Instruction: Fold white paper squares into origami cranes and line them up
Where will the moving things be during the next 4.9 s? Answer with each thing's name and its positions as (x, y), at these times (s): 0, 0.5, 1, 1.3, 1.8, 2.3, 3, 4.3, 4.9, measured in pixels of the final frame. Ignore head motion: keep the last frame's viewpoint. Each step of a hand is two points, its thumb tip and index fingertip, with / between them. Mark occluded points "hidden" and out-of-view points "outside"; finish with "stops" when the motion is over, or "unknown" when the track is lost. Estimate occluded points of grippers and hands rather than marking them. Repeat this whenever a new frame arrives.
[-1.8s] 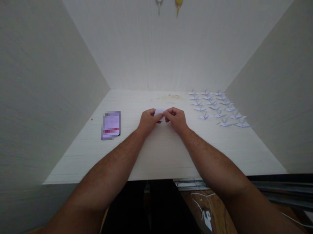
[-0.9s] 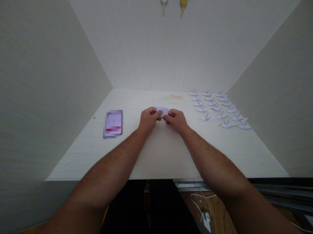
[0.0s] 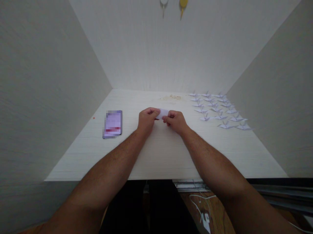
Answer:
left hand: (161, 110)/(159, 113) (161, 112)/(160, 114) (162, 111)/(159, 114) (163, 112)/(161, 114) (162, 113)/(160, 113) (164, 113)/(161, 114) (165, 116)/(162, 118) (161, 111)/(160, 114) (164, 114)/(161, 115)

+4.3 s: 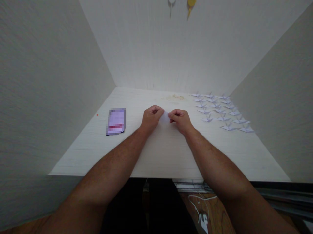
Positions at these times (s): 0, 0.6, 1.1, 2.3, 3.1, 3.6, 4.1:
folded white origami paper: (165, 118) (165, 114) (164, 113) (167, 114) (163, 110) (164, 112) (165, 113)
left hand: (164, 110)/(163, 113) (167, 113)/(164, 114) (165, 113)/(163, 108) (168, 116)/(163, 116) (166, 114)/(164, 113) (168, 115)/(165, 112) (171, 116)/(169, 116)
right hand: (168, 114)/(170, 118) (169, 112)/(171, 116) (172, 111)/(171, 113) (170, 111)/(172, 113) (169, 112)/(170, 111) (169, 112)/(171, 111) (168, 113)/(169, 114)

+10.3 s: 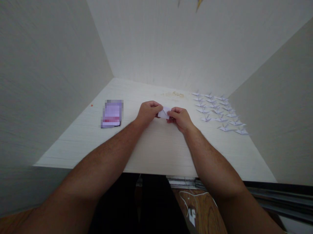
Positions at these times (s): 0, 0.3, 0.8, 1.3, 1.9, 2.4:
folded white origami paper: (164, 113) (164, 113) (164, 113) (164, 112) (164, 106) (166, 106)
left hand: (164, 107)/(161, 109) (165, 108)/(163, 108) (165, 108)/(164, 107) (166, 109)/(164, 107) (167, 111)/(164, 110) (166, 114)/(164, 111)

